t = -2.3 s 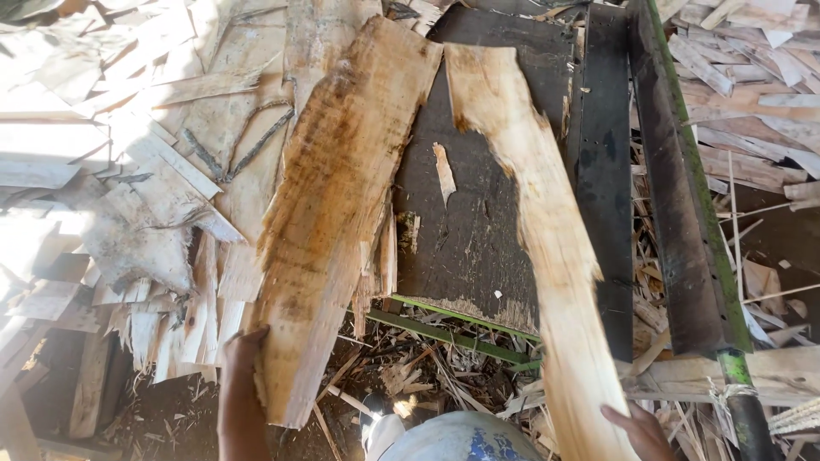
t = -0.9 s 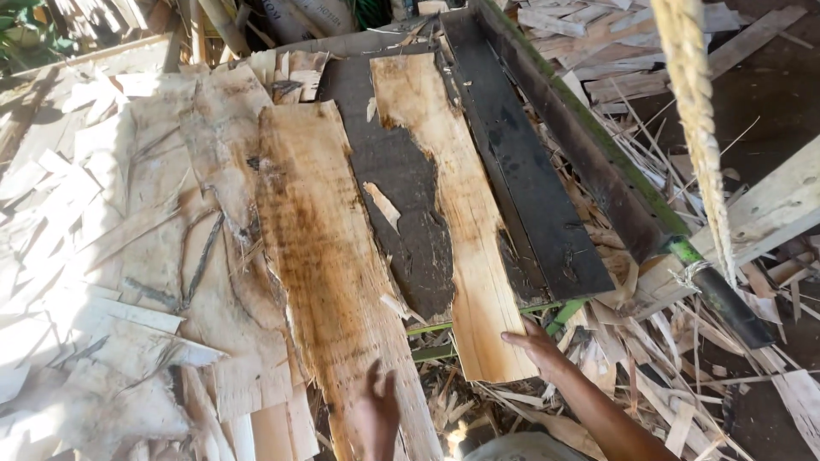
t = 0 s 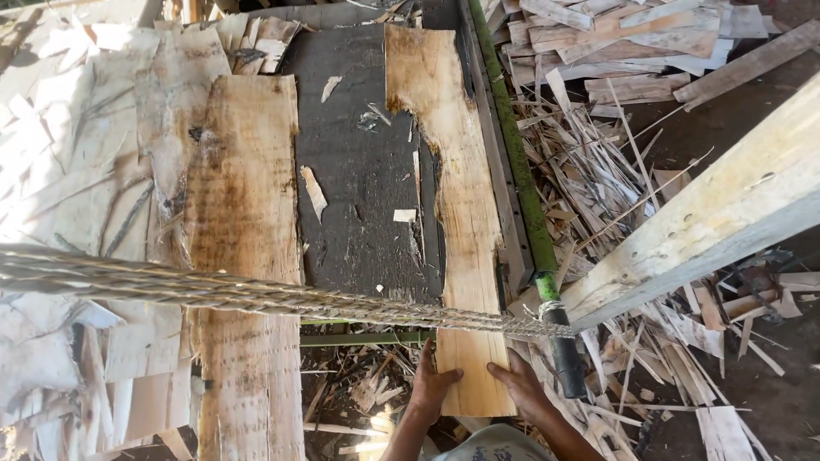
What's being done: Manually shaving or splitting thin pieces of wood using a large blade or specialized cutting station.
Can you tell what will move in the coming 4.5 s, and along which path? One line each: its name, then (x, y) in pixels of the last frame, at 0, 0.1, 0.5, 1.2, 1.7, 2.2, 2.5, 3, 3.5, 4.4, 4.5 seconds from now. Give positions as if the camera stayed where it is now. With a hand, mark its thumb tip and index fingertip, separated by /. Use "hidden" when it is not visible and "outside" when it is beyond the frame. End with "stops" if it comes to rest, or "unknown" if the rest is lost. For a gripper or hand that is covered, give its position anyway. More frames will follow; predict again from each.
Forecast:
narrow notched veneer sheet: (466, 218) (467, 220) (463, 192) (463, 183) (460, 170) (452, 164) (457, 163) (442, 184) (445, 205) (433, 191) (433, 189)
green lever cutting blade with handle: (515, 173) (515, 173) (508, 152) (496, 152) (492, 150) (482, 150) (484, 163) (495, 162) (496, 150) stops
left hand: (461, 368)/(433, 346) (462, 373)/(433, 346) (466, 357)/(459, 345) (468, 336)/(457, 306) (458, 304)/(445, 273) (458, 288)/(444, 258) (457, 284)/(440, 256) (433, 326)/(411, 295) (431, 339)/(409, 309) (447, 324)/(412, 293) (462, 317)/(428, 286)
right hand: (494, 362)/(499, 348) (507, 359)/(518, 349) (559, 344)/(567, 312) (548, 348)/(564, 311) (550, 344)/(566, 314) (551, 332)/(562, 309) (527, 351)/(548, 326) (555, 357)/(566, 335) (520, 352)/(522, 338) unknown

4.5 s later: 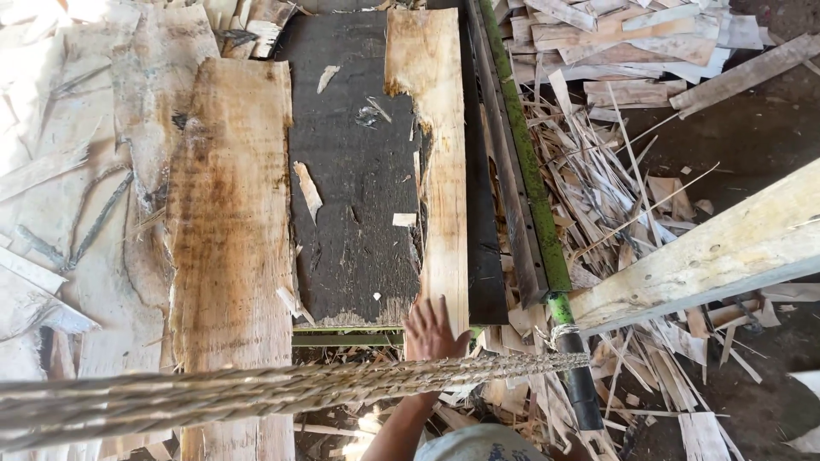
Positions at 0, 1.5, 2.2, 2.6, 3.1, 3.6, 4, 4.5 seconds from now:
narrow notched veneer sheet: (445, 192) (375, 230) (423, 219) (416, 233) (430, 234) (432, 229) (425, 230) (432, 226)
green lever cutting blade with handle: (523, 166) (523, 166) (523, 166) (523, 166) (518, 167) (505, 162) (506, 170) (513, 170)
left hand: (467, 329)/(432, 293) (417, 342)/(408, 321) (423, 321)/(410, 277) (419, 335)/(404, 303) (434, 348)/(418, 310) (440, 351)/(418, 317) (437, 351)/(418, 315) (444, 339)/(423, 306)
right hand: (542, 449)/(551, 442) (507, 381)/(498, 381) (466, 409)/(458, 406) (466, 438)/(469, 439) (583, 371)/(577, 346) (567, 379)/(576, 342) (572, 380)/(575, 344) (566, 375)/(571, 344)

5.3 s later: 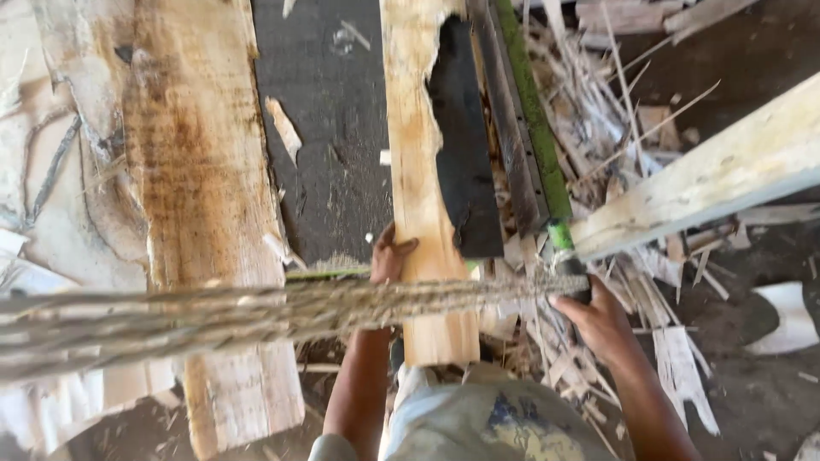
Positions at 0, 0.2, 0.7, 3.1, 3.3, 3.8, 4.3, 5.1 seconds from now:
narrow notched veneer sheet: (415, 160) (404, 152) (403, 168) hidden (320, 248) (324, 258) (301, 220) (216, 255)
green lever cutting blade with handle: (523, 115) (520, 109) (525, 105) (509, 100) stops
thin pale wood strip: hidden hidden hidden hidden hidden (391, 115) (320, 306) hidden
left hand: (412, 243)/(401, 218) (400, 243)/(391, 215) (415, 259)/(403, 231) unknown
right hand: (552, 302)/(563, 277) (550, 299)/(560, 282) (552, 302)/(564, 269) (407, 261)/(407, 252) (402, 238)/(408, 229) (393, 216)/(398, 211) (401, 296)/(399, 292) (367, 226)/(361, 224)

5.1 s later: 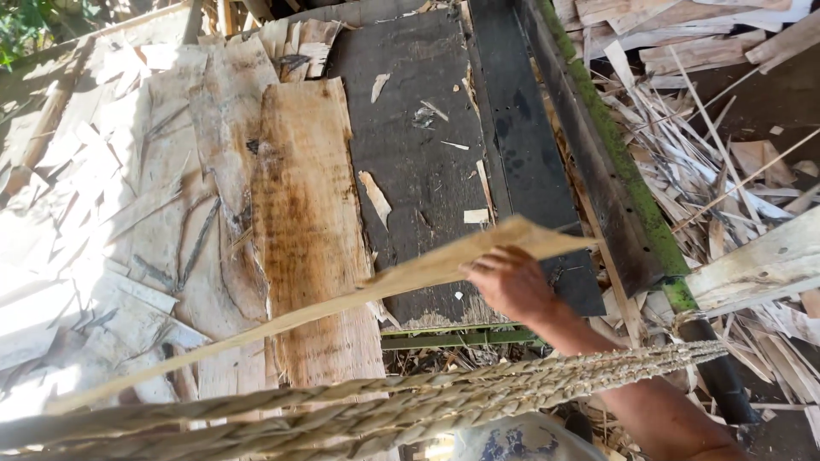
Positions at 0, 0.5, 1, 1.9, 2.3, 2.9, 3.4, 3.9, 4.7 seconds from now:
narrow notched veneer sheet: (346, 301) (375, 201) (528, 215) (521, 219) (511, 222) (541, 233) (562, 269) (587, 288) (605, 305)
green lever cutting blade with handle: (602, 147) (602, 147) (602, 147) (602, 147) (602, 147) (602, 147) (625, 156) (631, 146) (625, 176)
left hand: (311, 380)/(295, 362) (382, 214)/(363, 197) (499, 215)/(494, 215) (509, 321)/(497, 302) (488, 313)/(478, 292) (533, 334)/(517, 309) (562, 383)/(549, 364) (607, 457)/(585, 422) outside/(609, 454)
right hand: (475, 271)/(469, 270) (494, 364)/(495, 330) (615, 369)/(641, 353) (621, 367)/(619, 369) (596, 372)/(589, 372) (696, 351)/(685, 349) (686, 355)/(686, 326) (693, 330)/(701, 308) (677, 329)/(693, 308)

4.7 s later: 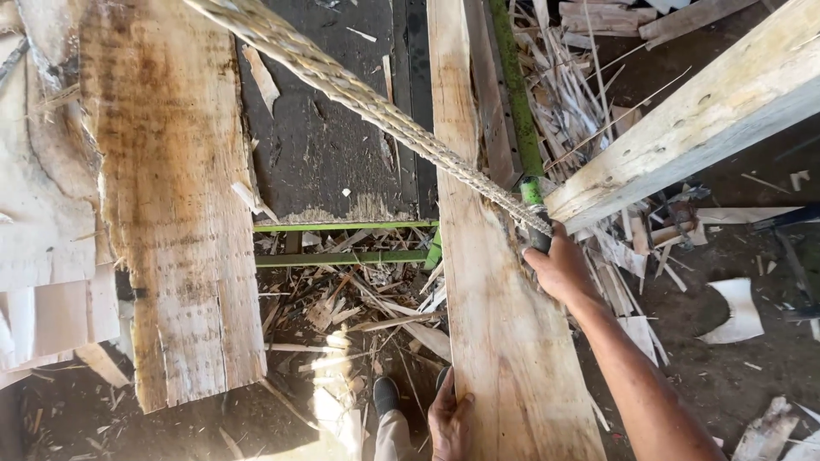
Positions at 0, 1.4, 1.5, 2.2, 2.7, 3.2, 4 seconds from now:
narrow notched veneer sheet: (477, 230) (480, 240) (476, 239) (474, 253) (471, 222) (461, 198) (418, 211)
green lever cutting blade with handle: (506, 83) (505, 96) (506, 89) (494, 106) (509, 79) (509, 82) (502, 44)
left hand: (469, 391)/(455, 365) (469, 387)/(457, 360) (470, 383)/(455, 356) (475, 401)/(463, 374) (460, 343)/(442, 319) (438, 302)/(424, 276) (379, 313)/(362, 284)
right hand: (526, 247)/(544, 230) (520, 239)/(535, 229) (525, 237)/(541, 227) (515, 247)/(530, 231) (530, 229)/(547, 231) (528, 226)/(542, 226) (462, 308)/(486, 283)

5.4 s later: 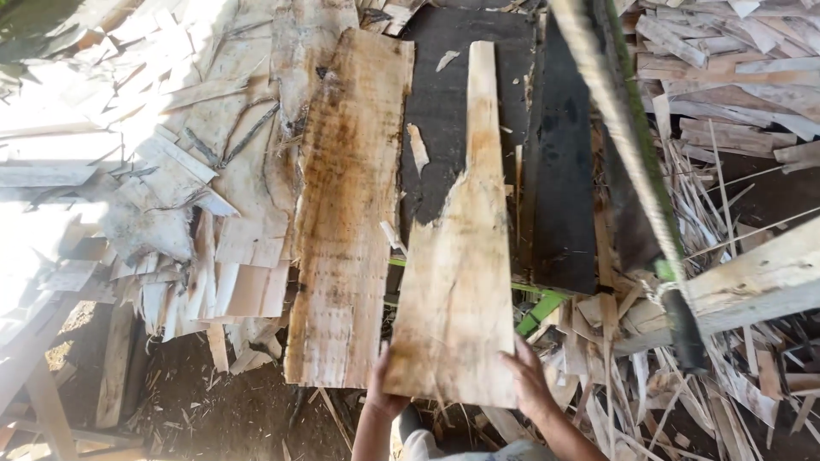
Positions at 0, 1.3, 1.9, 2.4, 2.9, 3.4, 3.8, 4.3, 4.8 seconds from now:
narrow notched veneer sheet: (471, 230) (335, 191) (18, 206) (41, 260) (41, 260) (41, 260) (41, 260) hidden hidden
wide brown-stained veneer sheet: (348, 205) (348, 205) (348, 205) (311, 189) (326, 196) (363, 183) (482, 210) (501, 216) (528, 226)
left hand: (390, 352)/(409, 347) (331, 273)/(327, 259) (52, 273)/(71, 273) (254, 314)/(266, 316) (317, 310)/(325, 310) (347, 278)/(350, 277) (426, 292)/(417, 286) (472, 299)/(456, 289) (486, 309)/(479, 304)
right hand: (499, 358)/(508, 329) (448, 306)/(447, 293) (178, 213)/(184, 194) (332, 288)/(348, 264) (271, 276)/(307, 247) (379, 239)/(383, 218) (515, 275)/(519, 269) (513, 298)/(528, 294) (542, 317)/(546, 311)

